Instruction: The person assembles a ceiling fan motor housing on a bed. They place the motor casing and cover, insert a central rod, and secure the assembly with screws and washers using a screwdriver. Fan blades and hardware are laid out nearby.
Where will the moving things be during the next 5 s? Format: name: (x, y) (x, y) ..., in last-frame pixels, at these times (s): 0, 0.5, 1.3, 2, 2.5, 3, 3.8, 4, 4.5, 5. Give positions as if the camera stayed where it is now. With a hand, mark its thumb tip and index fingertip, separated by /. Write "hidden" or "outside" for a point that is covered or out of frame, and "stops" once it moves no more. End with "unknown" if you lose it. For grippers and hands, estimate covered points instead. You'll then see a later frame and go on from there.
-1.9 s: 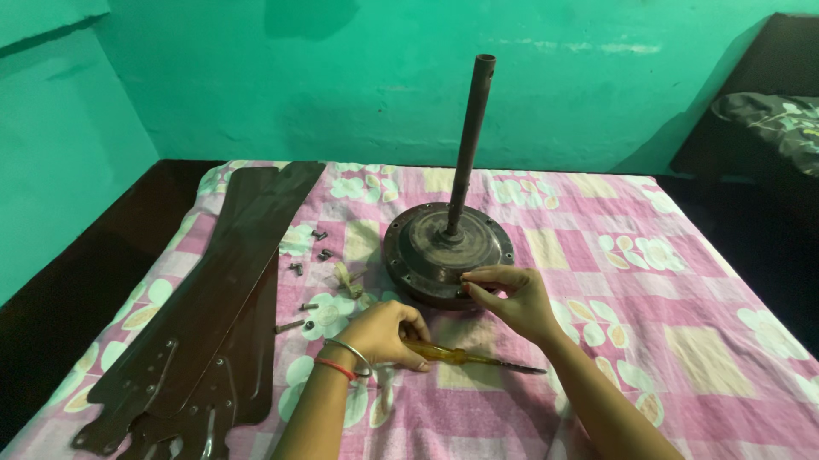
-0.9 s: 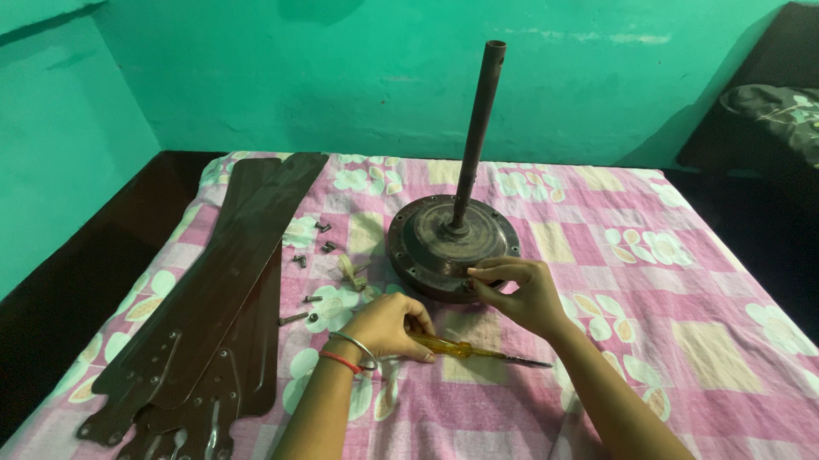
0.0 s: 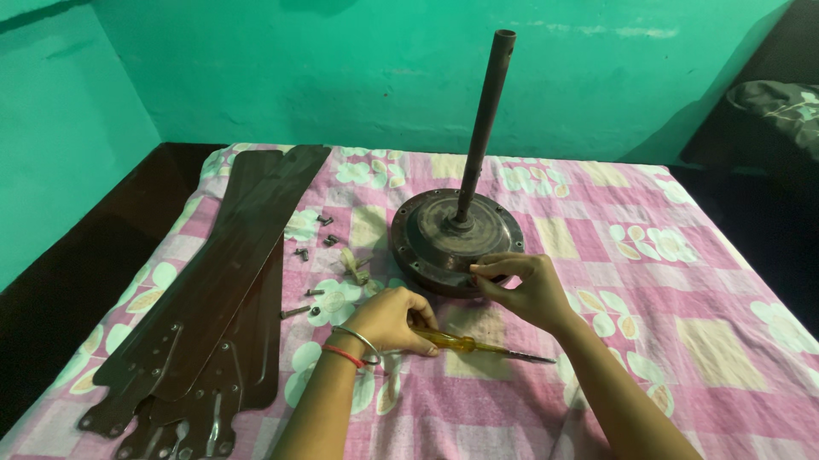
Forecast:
yellow-handled screwdriver: (470, 344) (472, 340) (430, 214) (468, 205) (475, 208) (492, 191) (491, 187) (509, 183) (495, 185) (509, 182)
left hand: (433, 357)/(429, 332) (436, 348)/(434, 328) (420, 193)/(409, 165) (477, 192)/(457, 144) (487, 190)/(465, 145) (519, 186)/(506, 117) (510, 182)/(510, 114) (520, 182)/(534, 116) (516, 185)/(514, 116) (518, 182)/(530, 114)

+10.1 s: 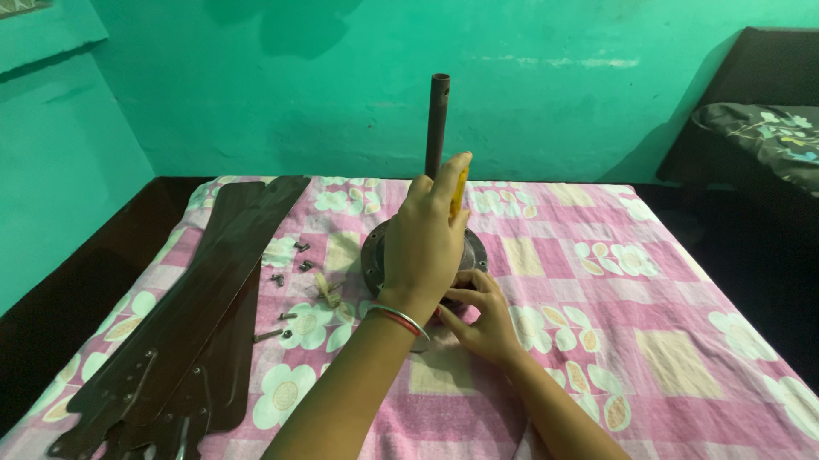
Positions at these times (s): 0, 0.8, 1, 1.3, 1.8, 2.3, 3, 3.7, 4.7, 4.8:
yellow-handled screwdriver: (456, 207) (454, 204) (455, 209) (456, 207) (447, 218) (461, 207) (419, 332) (404, 363) stops
round fan motor housing with central rod: (471, 252) (471, 252) (471, 252) (471, 252) (471, 252) (471, 252) (471, 252) (422, 251) stops
left hand: (469, 211)/(463, 154) (463, 211)/(455, 154) (464, 213)/(460, 152) (465, 212)/(462, 149) (460, 221)/(453, 160) (470, 212)/(472, 148) (436, 346)/(451, 328) (367, 298)/(379, 274) (367, 302)/(376, 284) (374, 305)/(382, 290)
right hand: (439, 310)/(440, 292) (440, 312)/(443, 293) (441, 311)/(443, 292) (440, 312)/(442, 293) (440, 311)/(440, 294) (441, 313)/(442, 295) (458, 303)/(445, 289) (422, 325)/(415, 303) (454, 320)/(446, 291) (460, 316)/(454, 290)

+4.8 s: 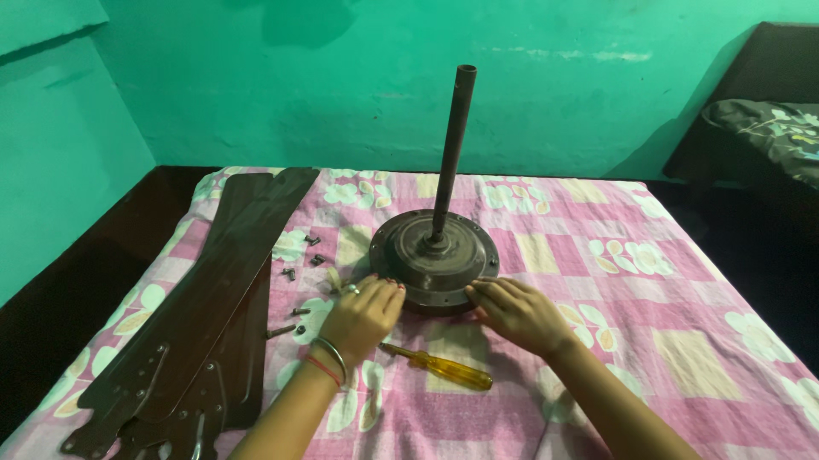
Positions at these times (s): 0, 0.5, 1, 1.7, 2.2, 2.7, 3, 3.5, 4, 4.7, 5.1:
yellow-handled screwdriver: (420, 360) (420, 360) (420, 360) (420, 360) (420, 360) (420, 360) (420, 360) (447, 361) (416, 299) (444, 221) (455, 226)
small dark screw: (301, 312) (301, 312) (301, 312) (301, 312) (317, 298) (335, 283) (444, 277) (451, 291) (449, 294) (447, 298) (453, 294)
left hand: (390, 302)/(398, 287) (385, 299)/(392, 281) (412, 316)/(418, 299) (263, 259)/(266, 272) (278, 283)/(277, 281) (312, 278)/(313, 277) (397, 314)/(389, 316) (454, 372)/(453, 354) (423, 312)/(419, 290) (449, 214)/(440, 196) (464, 219)/(446, 202)
right hand: (475, 313)/(470, 287) (470, 316)/(463, 290) (483, 297)/(482, 284) (387, 282)/(380, 272) (299, 316)/(290, 311) (349, 289)/(343, 274) (446, 281)/(443, 266) (458, 298)/(451, 282) (459, 305)/(450, 285) (454, 306)/(452, 289) (452, 303)/(456, 290)

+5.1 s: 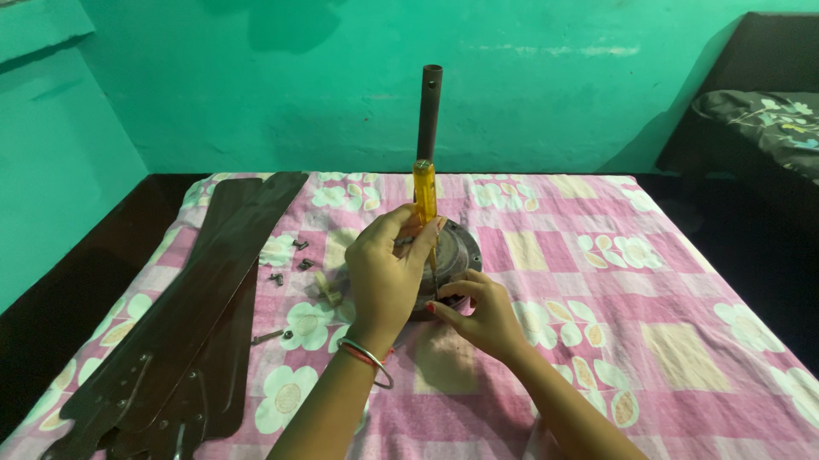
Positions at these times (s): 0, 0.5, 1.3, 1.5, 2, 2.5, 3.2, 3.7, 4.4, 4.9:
yellow-handled screwdriver: (429, 230) (432, 232) (438, 233) (439, 233) (438, 233) (440, 225) (440, 218) (446, 213) (438, 212) (433, 219)
left hand: (437, 222)/(419, 206) (439, 221)/(434, 203) (437, 225)/(431, 200) (438, 226)/(434, 202) (438, 226)/(436, 201) (448, 226)/(427, 162) (461, 221)/(448, 157) (463, 211)/(456, 142) (455, 206)/(451, 139) (453, 214)/(435, 149)

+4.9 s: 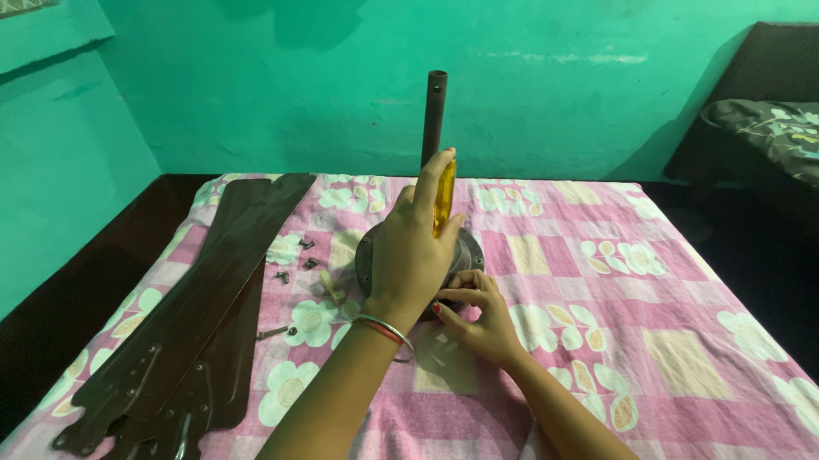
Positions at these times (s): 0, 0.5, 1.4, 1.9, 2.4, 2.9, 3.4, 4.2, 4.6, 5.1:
yellow-handled screwdriver: (439, 222) (446, 220) (447, 217) (442, 219) (450, 210) (447, 219) (449, 212) (446, 222) stops
left hand: (459, 218)/(443, 154) (460, 213)/(450, 144) (461, 212)/(453, 152) (461, 214)/(444, 152) (460, 212)/(456, 146) (460, 224)/(453, 162) (458, 210)/(456, 142) (467, 224)/(450, 159) (461, 216)/(453, 154) (464, 210)/(454, 145)

